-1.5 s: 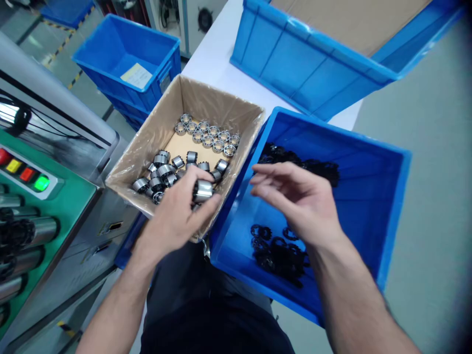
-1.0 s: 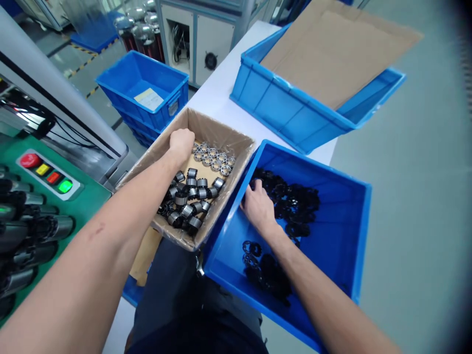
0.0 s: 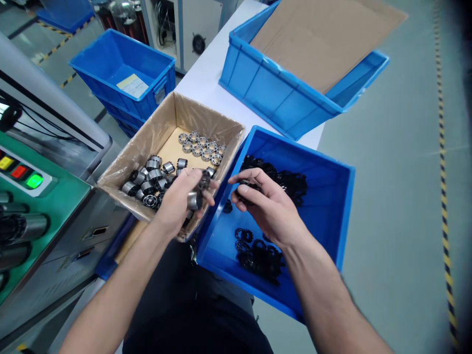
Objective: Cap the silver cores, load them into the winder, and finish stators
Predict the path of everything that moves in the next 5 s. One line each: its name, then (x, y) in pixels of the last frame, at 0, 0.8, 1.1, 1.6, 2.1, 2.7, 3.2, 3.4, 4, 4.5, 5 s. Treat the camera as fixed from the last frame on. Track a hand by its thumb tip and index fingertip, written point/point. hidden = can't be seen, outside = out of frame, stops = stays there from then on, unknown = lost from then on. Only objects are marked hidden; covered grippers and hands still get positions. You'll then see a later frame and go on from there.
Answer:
silver stator core: (206, 183) (206, 193) (207, 196) hidden hidden (196, 212) hidden hidden hidden hidden hidden
silver stator core: (194, 201) (198, 210) (200, 215) (186, 190) (205, 197) (202, 195) (205, 197) (207, 198) (167, 191) hidden hidden
silver stator core: hidden hidden hidden hidden hidden hidden hidden hidden hidden (188, 190) (206, 199)
black plastic end cap: (247, 186) (215, 196) (216, 200) hidden hidden hidden hidden hidden hidden hidden hidden
black plastic end cap: hidden (232, 202) (233, 202) (232, 197) (226, 198) (215, 199) (215, 200) (217, 200) hidden hidden hidden
black plastic end cap: (228, 206) (228, 206) (228, 206) (228, 206) (228, 206) (228, 206) (228, 206) (228, 206) (228, 206) (236, 199) (212, 200)
black plastic end cap: hidden (242, 204) (242, 205) (241, 199) (241, 200) (238, 208) (237, 207) (240, 208) (271, 193) (256, 201) (247, 207)
right hand: (232, 185)/(235, 180) (203, 211)/(211, 190) (201, 216)/(211, 190) (225, 204)/(231, 181) (221, 206)/(235, 201) (204, 215)/(215, 195) (205, 217)/(210, 190) (206, 215)/(212, 193) (244, 188)/(243, 183) (232, 202)/(241, 195) (205, 221)/(221, 198)

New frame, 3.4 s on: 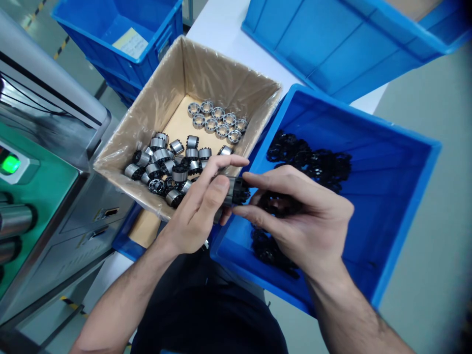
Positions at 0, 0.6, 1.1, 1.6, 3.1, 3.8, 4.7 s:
silver stator core: (231, 191) (173, 175) hidden hidden hidden hidden hidden
silver stator core: hidden hidden (200, 176) (225, 188) (233, 201) hidden hidden
silver stator core: hidden hidden hidden hidden hidden (218, 177) (171, 168)
black plastic end cap: (261, 196) (261, 196) (262, 187) (253, 205) hidden hidden hidden
black plastic end cap: (276, 204) (309, 178) (281, 186) (293, 204) hidden (250, 182) hidden
left hand: (231, 170)/(247, 168) (187, 178)/(181, 157) (221, 152)/(215, 159) (226, 167)/(236, 185) (241, 176)/(238, 186) (217, 154)/(232, 175) (173, 174)/(178, 161)
right hand: (224, 210)/(235, 181) (271, 171)/(269, 165) (250, 187)/(261, 178) (224, 219)/(249, 189) unknown

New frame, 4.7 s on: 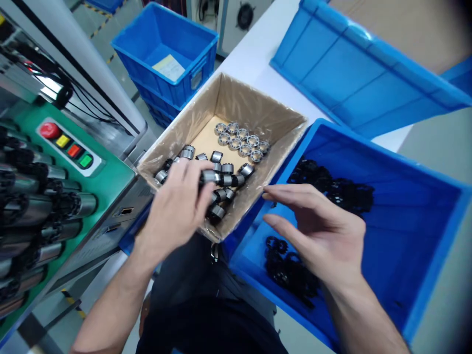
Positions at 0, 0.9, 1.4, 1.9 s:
left hand: (211, 182)/(214, 171) (146, 323)/(155, 302) outside outside
right hand: (259, 214)/(270, 197) (194, 170)/(197, 160) (201, 253)/(201, 226) outside

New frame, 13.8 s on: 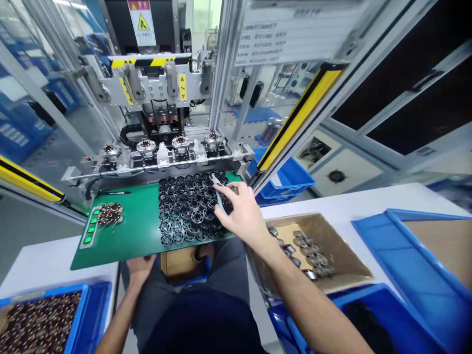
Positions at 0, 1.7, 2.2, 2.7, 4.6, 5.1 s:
copper-wound stator: (147, 147) (119, 196) (121, 235) (108, 228) hidden hidden
copper-wound stator: (111, 150) (101, 143) (98, 240) (91, 232) hidden hidden
copper-wound stator: (181, 143) (181, 143) (181, 143) (181, 143) (160, 109) (100, 254)
copper-wound stator: (214, 140) (214, 140) (214, 140) (207, 135) hidden (122, 251)
left hand: (159, 248)/(151, 242) (114, 150)/(108, 144) (109, 248)/(106, 251) (135, 177)/(135, 169) (164, 131)/(157, 139) (104, 256)/(104, 257)
right hand: (216, 205)/(212, 187) (134, 201)/(138, 203) (133, 241)/(135, 235) (194, 141)/(196, 136) unknown

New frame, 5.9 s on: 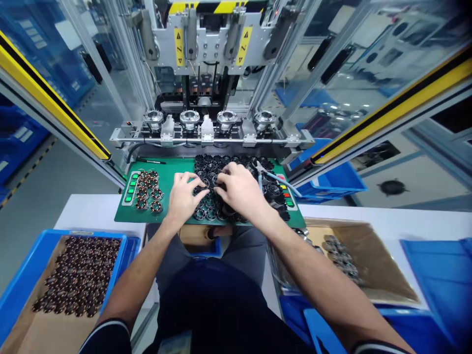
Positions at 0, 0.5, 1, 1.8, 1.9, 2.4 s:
black-capped silver core: (199, 190) (182, 202) (179, 209) (182, 216) (181, 217) (226, 99)
black-capped silver core: (221, 184) (357, 203) (311, 219) (309, 224) (306, 223) (295, 113)
left hand: (206, 190)/(203, 189) (190, 208)/(181, 193) (187, 212)/(179, 204) (187, 214)/(185, 206) (186, 216)/(185, 208) (227, 99)/(216, 102)
right hand: (216, 186)/(218, 187) (332, 210)/(360, 189) (300, 218)/(307, 213) (295, 220)/(307, 217) (295, 221)/(306, 218) (295, 123)/(297, 108)

